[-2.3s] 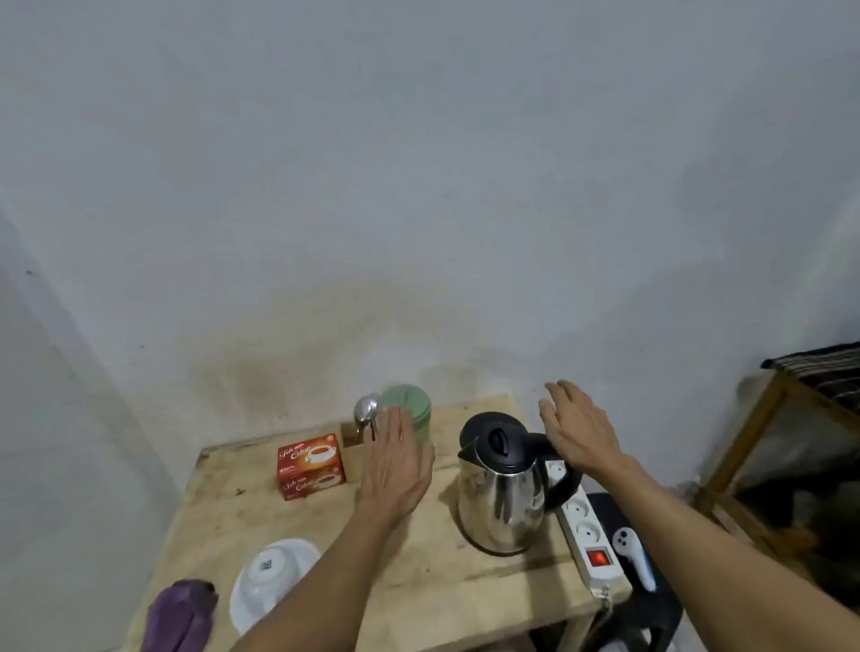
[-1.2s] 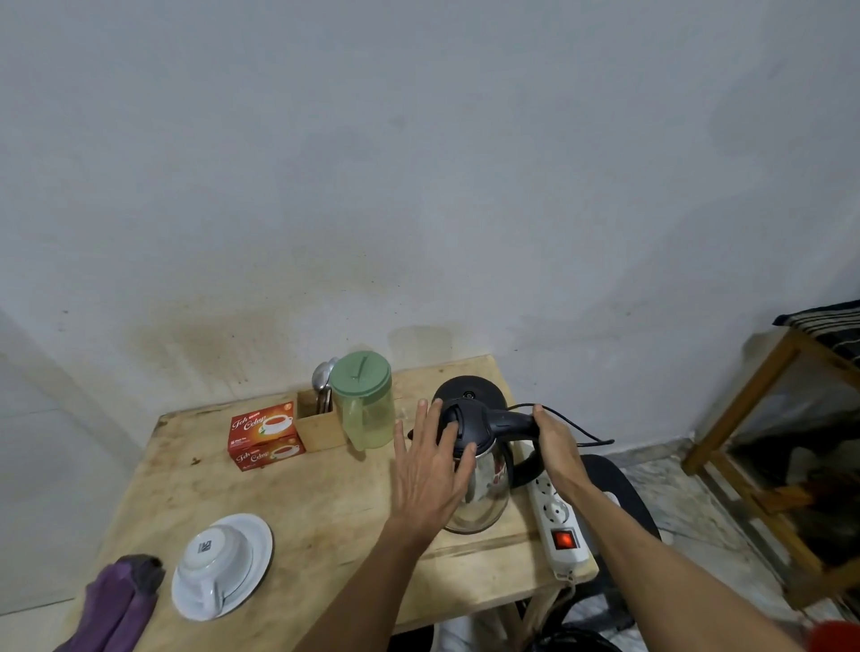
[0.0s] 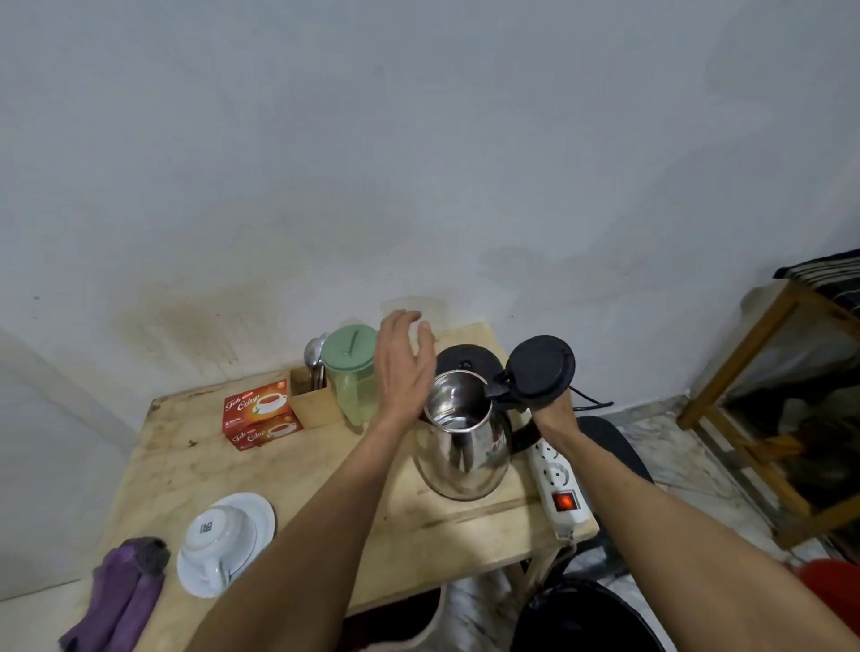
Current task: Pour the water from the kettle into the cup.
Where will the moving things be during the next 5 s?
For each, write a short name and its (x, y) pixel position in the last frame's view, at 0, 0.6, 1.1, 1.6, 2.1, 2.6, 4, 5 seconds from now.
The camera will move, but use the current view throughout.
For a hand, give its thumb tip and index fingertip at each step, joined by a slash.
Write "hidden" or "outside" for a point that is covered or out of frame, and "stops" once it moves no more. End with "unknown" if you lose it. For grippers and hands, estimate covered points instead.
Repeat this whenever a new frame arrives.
green plastic pitcher with lid: (352, 376) (359, 372) (362, 416) (360, 409) (376, 421) stops
left hand: (425, 325)/(420, 317) (327, 371)/(355, 378) (318, 393)/(345, 414) (312, 350)/(328, 390) (359, 334)/(348, 384) (372, 335)/(354, 378) (382, 335)/(361, 376) (383, 331)/(362, 374)

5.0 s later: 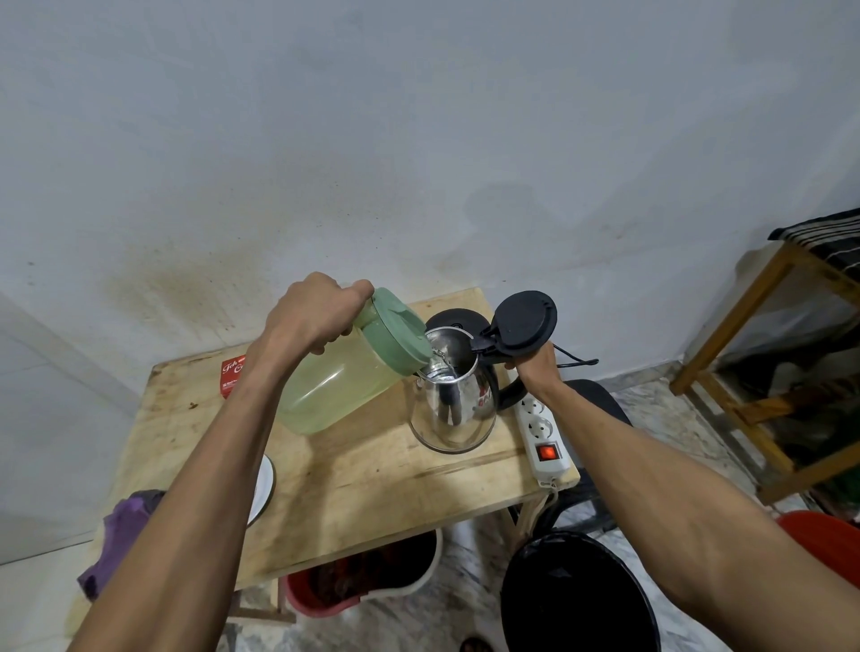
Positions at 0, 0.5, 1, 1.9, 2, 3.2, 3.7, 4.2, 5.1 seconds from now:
steel electric kettle with black lid and handle: (454, 395) (453, 395) (454, 395) (450, 393) (451, 393) (449, 395) (432, 388) (425, 388) (451, 383)
green plastic pitcher with lid: (353, 364) (353, 365) (354, 367) (348, 404) (346, 395) (352, 330) stops
left hand: (364, 284)/(344, 326) (364, 287)/(344, 328) (361, 291)/(343, 328) (294, 368)/(317, 402) (299, 364)/(321, 399) (345, 318)/(360, 340) (506, 310)/(497, 303) (484, 332)/(483, 306) (409, 349)/(389, 330)
right hand: (510, 352)/(508, 355) (510, 352)/(510, 357) (506, 348)/(506, 352) (508, 349)/(503, 348) (507, 348)/(502, 345) (510, 347)/(506, 337) (503, 345)/(502, 345) (515, 330)/(508, 353) (511, 319)/(502, 336)

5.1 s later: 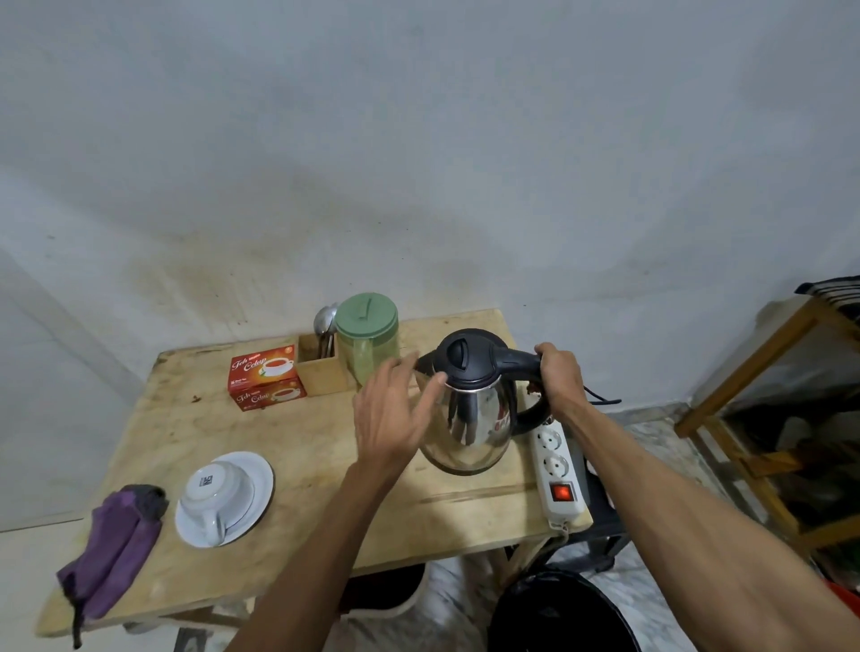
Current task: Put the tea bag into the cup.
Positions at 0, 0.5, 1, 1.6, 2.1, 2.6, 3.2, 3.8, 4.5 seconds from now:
steel electric kettle with black lid and handle: (468, 407) (474, 341) (478, 324) stops
left hand: (436, 372)/(415, 348) (433, 459)/(396, 427) (436, 466)/(400, 430) (436, 460)/(396, 429) (438, 472)/(399, 431) (438, 470)/(399, 431) (402, 492)/(384, 462) (190, 556)/(188, 565) (186, 538)/(190, 517)
right hand: (539, 350)/(529, 366) (547, 292)/(535, 305) (543, 279)/(532, 288) (544, 285)/(534, 294) (543, 274)/(533, 290) (536, 270)/(534, 297) (492, 346)/(512, 353) (242, 496)/(255, 480) (221, 578)/(229, 558)

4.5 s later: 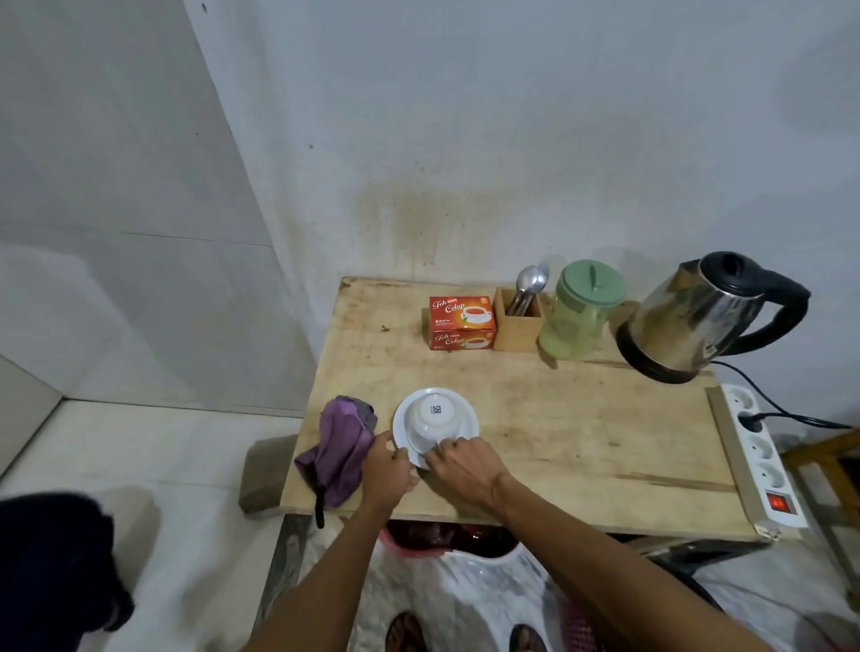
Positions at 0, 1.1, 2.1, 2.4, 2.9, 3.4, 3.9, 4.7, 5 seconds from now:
white teacup: (435, 418) (429, 415) (513, 416) (575, 416) (586, 419) stops
white saucer: (435, 429) (434, 430) (510, 428) (571, 428) stops
left hand: (403, 456)/(400, 438) (401, 452)/(401, 439) (488, 448)/(488, 426) (551, 446)/(551, 425) (562, 451)/(557, 429) (519, 433)/(510, 425) (525, 442)/(503, 415) stops
right hand: (440, 500)/(454, 485) (460, 436)/(445, 446) (540, 445)/(537, 454) (602, 443)/(599, 451) (617, 443)/(617, 454) (644, 444)/(635, 445) (622, 447)/(624, 422) stops

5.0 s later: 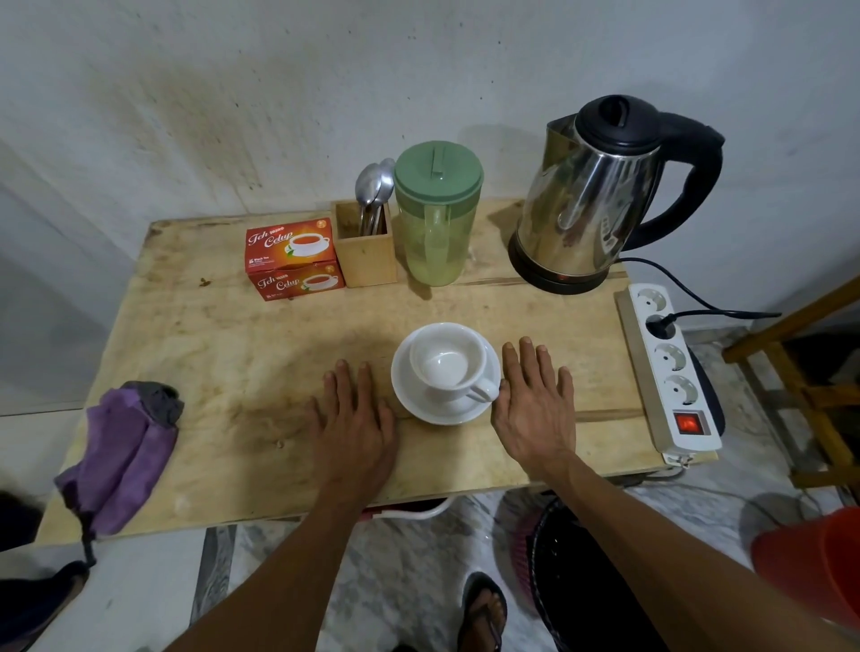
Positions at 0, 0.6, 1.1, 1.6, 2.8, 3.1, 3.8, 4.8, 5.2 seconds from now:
steel electric kettle with black lid and handle: (590, 199) (590, 199) (590, 199) (590, 199) (586, 203) (585, 204) (598, 190) (561, 293) (556, 292)
left hand: (381, 402)/(359, 365) (382, 402)/(360, 368) (384, 401)/(361, 366) (399, 369)/(395, 381) (394, 377)/(401, 371) stops
right hand: (506, 382)/(512, 350) (505, 381)/(513, 349) (507, 382)/(513, 351) (584, 296)/(573, 285) (718, 139)/(690, 149) (721, 114)/(690, 154) (732, 48)/(708, 113) (497, 194)/(561, 210) (475, 215)/(540, 209)

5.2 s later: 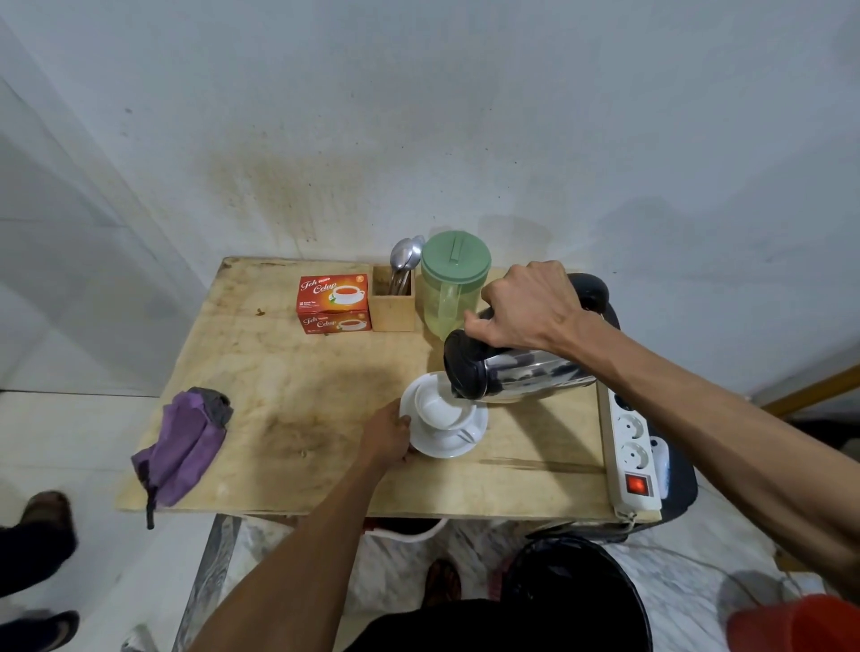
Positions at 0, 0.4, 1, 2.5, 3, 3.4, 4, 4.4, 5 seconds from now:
steel electric kettle with black lid and handle: (531, 366) (529, 366) (530, 366) (534, 366) (533, 365) (534, 366) (535, 362) (532, 353) (566, 279)
right hand: (472, 307)/(517, 311) (462, 311)/(507, 312) (458, 316)/(504, 315) (461, 313)/(506, 313) (460, 313)/(504, 312) (462, 313)/(505, 312) (511, 282)/(552, 299) (581, 267)/(606, 296) (653, 236)/(650, 251)

